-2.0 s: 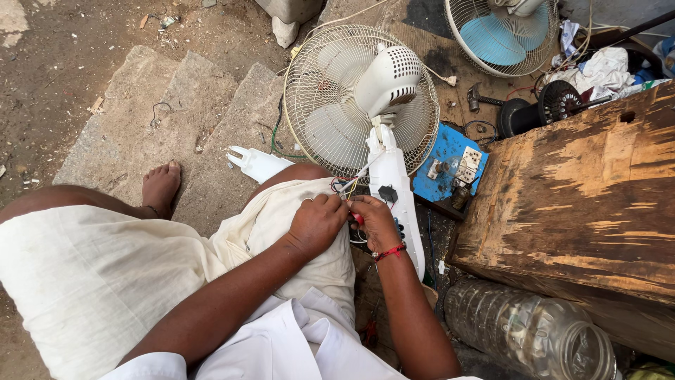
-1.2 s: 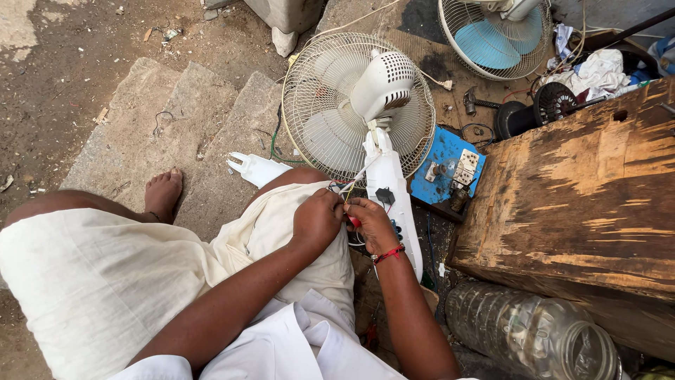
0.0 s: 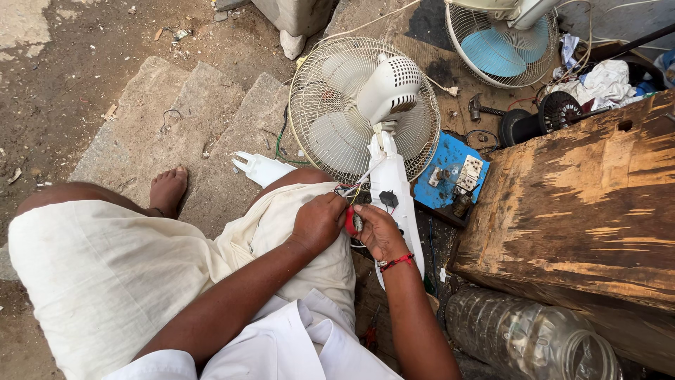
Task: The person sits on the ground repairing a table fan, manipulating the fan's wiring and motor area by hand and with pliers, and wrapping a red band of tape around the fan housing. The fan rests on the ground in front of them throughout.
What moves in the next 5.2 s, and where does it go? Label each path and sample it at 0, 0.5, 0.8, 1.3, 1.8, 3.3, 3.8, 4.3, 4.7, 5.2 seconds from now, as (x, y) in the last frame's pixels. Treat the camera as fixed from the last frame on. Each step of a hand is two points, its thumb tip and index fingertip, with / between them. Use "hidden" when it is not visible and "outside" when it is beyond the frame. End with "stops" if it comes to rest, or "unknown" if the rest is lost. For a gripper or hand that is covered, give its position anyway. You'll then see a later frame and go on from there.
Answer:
red electrical tape roll: (353, 221) (349, 217) (344, 209) (341, 200) (346, 190) (350, 200) (344, 203) (344, 202) (344, 210) (344, 219)
left hand: (344, 213)/(342, 209) (348, 233)/(346, 206) (350, 226)/(345, 202) (347, 209)/(334, 192) (347, 209)/(347, 198) (340, 200)/(337, 199) (338, 200)/(332, 198) (343, 205)/(336, 200) (342, 207)/(333, 202) (337, 206)/(337, 203)
right hand: (359, 206)/(352, 207) (366, 214)/(354, 209) (357, 210)/(353, 206) (353, 207)/(352, 204) (354, 206)/(355, 203) (345, 205)/(350, 194) (344, 208)/(350, 207) (346, 205)/(342, 203) (344, 209)/(339, 206) (340, 209)/(338, 210)

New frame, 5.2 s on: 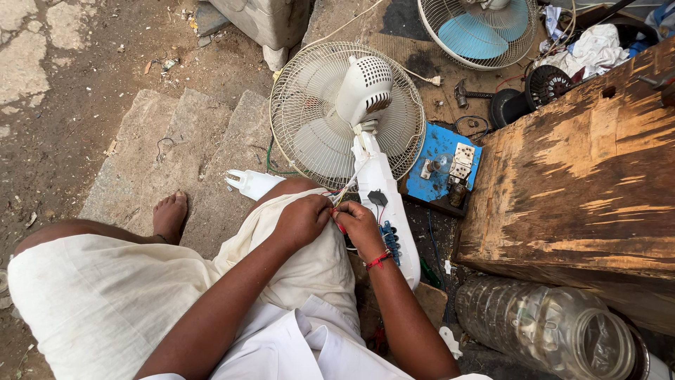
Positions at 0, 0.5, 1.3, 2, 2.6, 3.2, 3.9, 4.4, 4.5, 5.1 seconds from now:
red electrical tape roll: (340, 224) (342, 226) (345, 231) (345, 231) (343, 225) (338, 216) (334, 205) (344, 211) stops
left hand: (329, 212)/(329, 209) (332, 212)/(327, 211) (332, 217)/(332, 213) (336, 216)/(331, 212) (335, 231)/(339, 211) (334, 209)/(336, 208) (324, 199)/(331, 205) (343, 217)/(342, 201) (341, 218)/(341, 202) (338, 214)/(337, 203)
right hand: (335, 214)/(333, 215) (338, 216)/(335, 211) (340, 217)/(338, 219) (342, 219)/(338, 218) (354, 216)/(343, 213) (338, 213)/(340, 213) (343, 215)/(345, 212) (346, 217)/(348, 215) stops

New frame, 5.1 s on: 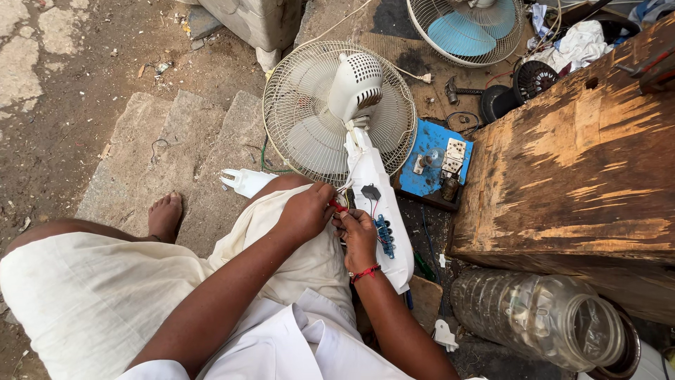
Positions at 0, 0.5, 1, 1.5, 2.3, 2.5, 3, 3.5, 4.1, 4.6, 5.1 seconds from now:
red electrical tape roll: (337, 206) hidden hidden hidden (335, 208) (336, 210) (339, 225) (339, 229) (340, 225) (344, 227) (346, 227)
left hand: (333, 209)/(331, 198) (337, 218)/(337, 212) (338, 209)/(338, 199) (335, 210)/(335, 206) (330, 205)/(326, 204) (331, 205)/(325, 206) (330, 209)/(327, 206) (330, 210)/(326, 209) (331, 211)/(331, 208) (332, 214)/(328, 210) (332, 215)/(335, 209)
right hand: (344, 215)/(346, 214) (344, 215)/(346, 215) (343, 213)/(344, 214) (350, 209)/(343, 209) (336, 209)/(337, 211) (336, 210)/(338, 210) (337, 212)/(334, 211) (337, 217)/(332, 215) (338, 212)/(335, 211) stops

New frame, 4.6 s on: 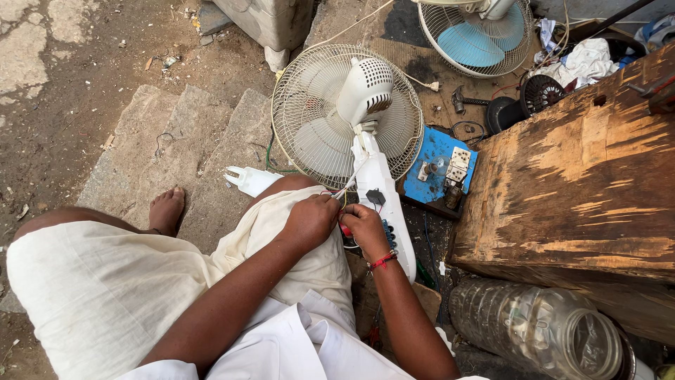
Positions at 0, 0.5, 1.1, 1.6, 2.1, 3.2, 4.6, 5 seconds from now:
red electrical tape roll: (346, 230) (348, 230) (341, 224) (333, 202) (331, 203) hidden (344, 208) (339, 213)

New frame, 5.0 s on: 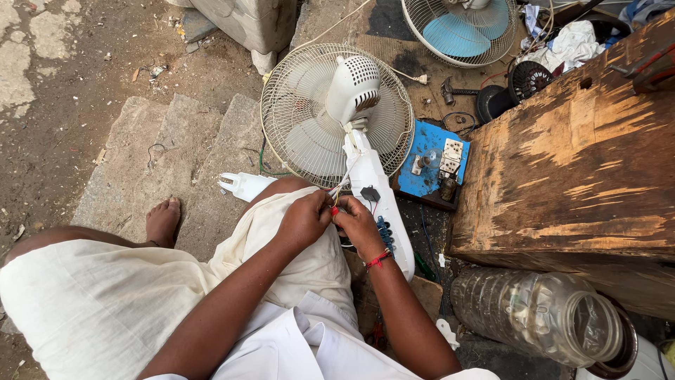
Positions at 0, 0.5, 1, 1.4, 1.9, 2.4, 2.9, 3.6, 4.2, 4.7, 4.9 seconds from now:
red electrical tape roll: (335, 212) (339, 226) hidden hidden hidden (342, 234) (343, 236) (343, 202) (334, 193) (336, 194) (340, 193)
right hand: (335, 213)/(332, 208) (338, 216)/(333, 213) (335, 216)/(332, 213) (333, 217)/(332, 215) (334, 218)/(332, 214) (339, 219)/(336, 218) (338, 220)/(338, 223) (357, 206)/(341, 207) (340, 206)/(335, 204) stops

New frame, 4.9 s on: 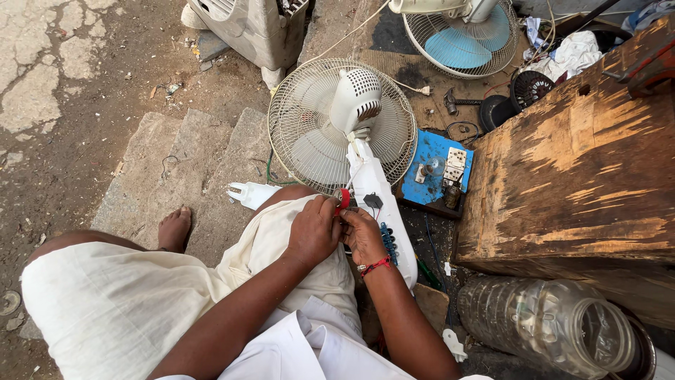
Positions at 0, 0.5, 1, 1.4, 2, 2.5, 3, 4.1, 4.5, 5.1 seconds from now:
red electrical tape roll: (343, 199) (334, 203) (336, 205) (340, 203) (346, 199) (346, 200) (344, 208) (348, 223) (351, 236) (347, 235)
left hand: (337, 218)/(335, 201) (331, 207)/(329, 193) (333, 202)/(331, 200) (334, 214)/(328, 201) (337, 215)/(340, 199) (338, 216)/(334, 206) (334, 218)/(332, 211) (341, 223)/(338, 219) (340, 227)/(337, 221) (332, 224)/(333, 220)
right hand: (346, 211)/(343, 209) (346, 210)/(343, 209) (341, 218)/(338, 211) (339, 216)/(342, 210) (344, 212)/(349, 208) (346, 211)/(348, 207) (345, 214)/(350, 216) (350, 223)/(350, 216) (349, 223)/(344, 223) (344, 221)/(340, 221)

